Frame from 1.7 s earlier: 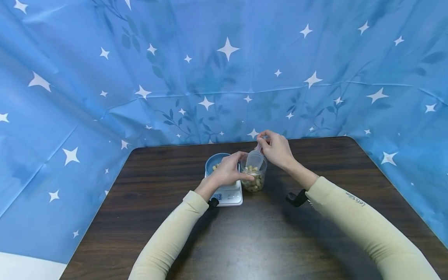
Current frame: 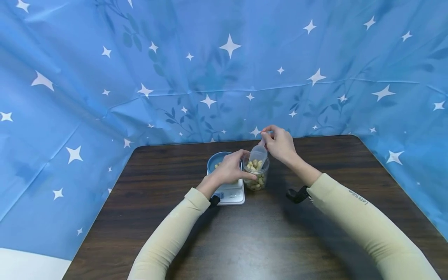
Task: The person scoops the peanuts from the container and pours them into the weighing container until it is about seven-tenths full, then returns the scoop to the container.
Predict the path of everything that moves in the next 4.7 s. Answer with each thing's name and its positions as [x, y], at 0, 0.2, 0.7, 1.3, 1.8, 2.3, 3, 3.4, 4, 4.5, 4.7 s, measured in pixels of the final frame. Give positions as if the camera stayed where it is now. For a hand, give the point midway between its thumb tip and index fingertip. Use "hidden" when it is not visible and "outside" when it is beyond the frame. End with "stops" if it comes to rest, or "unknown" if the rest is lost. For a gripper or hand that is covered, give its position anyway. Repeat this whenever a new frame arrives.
translucent plastic scoop: [259, 154] [259, 154] [257, 156] [255, 159] [259, 154] [262, 151] [261, 148] [260, 151] [265, 148] [265, 144] [263, 143]
right hand: [265, 132] [267, 131] [265, 134] [261, 140] [272, 134] [280, 132] [278, 129] [279, 133] [288, 131] [288, 129] [285, 127]

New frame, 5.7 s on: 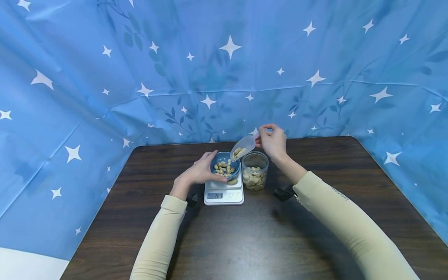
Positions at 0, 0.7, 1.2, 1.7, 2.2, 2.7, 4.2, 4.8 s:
translucent plastic scoop: [246, 145] [242, 145] [245, 144] [250, 143] [258, 146] [258, 151] [253, 161] [253, 161]
left hand: [225, 164] [224, 165] [224, 165] [229, 163] [242, 160] [253, 162] [257, 164] [256, 164]
right hand: [264, 127] [256, 126] [258, 123] [266, 121] [270, 124] [261, 134] [251, 150] [252, 144]

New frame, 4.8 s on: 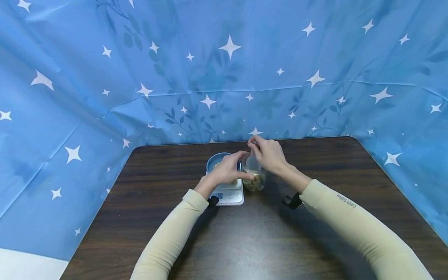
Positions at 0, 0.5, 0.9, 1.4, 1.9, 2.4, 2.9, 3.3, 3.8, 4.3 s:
translucent plastic scoop: [253, 161] [255, 159] [251, 159] [256, 155] [258, 152] [261, 149] [262, 149] [264, 147] [264, 145] [254, 144]
left hand: [256, 165] [256, 165] [256, 165] [255, 165] [255, 164] [255, 164] [255, 165] [256, 165] [251, 162] [233, 161]
right hand: [252, 145] [257, 138] [254, 140] [264, 134] [270, 130] [275, 128] [280, 128] [282, 127] [283, 125] [274, 124]

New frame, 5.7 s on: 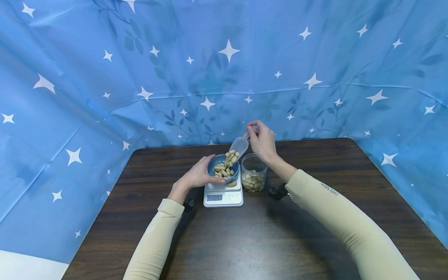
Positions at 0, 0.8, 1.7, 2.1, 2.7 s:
translucent plastic scoop: [239, 147] [245, 143] [259, 149] [255, 157] [255, 163]
right hand: [251, 126] [260, 120] [273, 126] [268, 136] [269, 146]

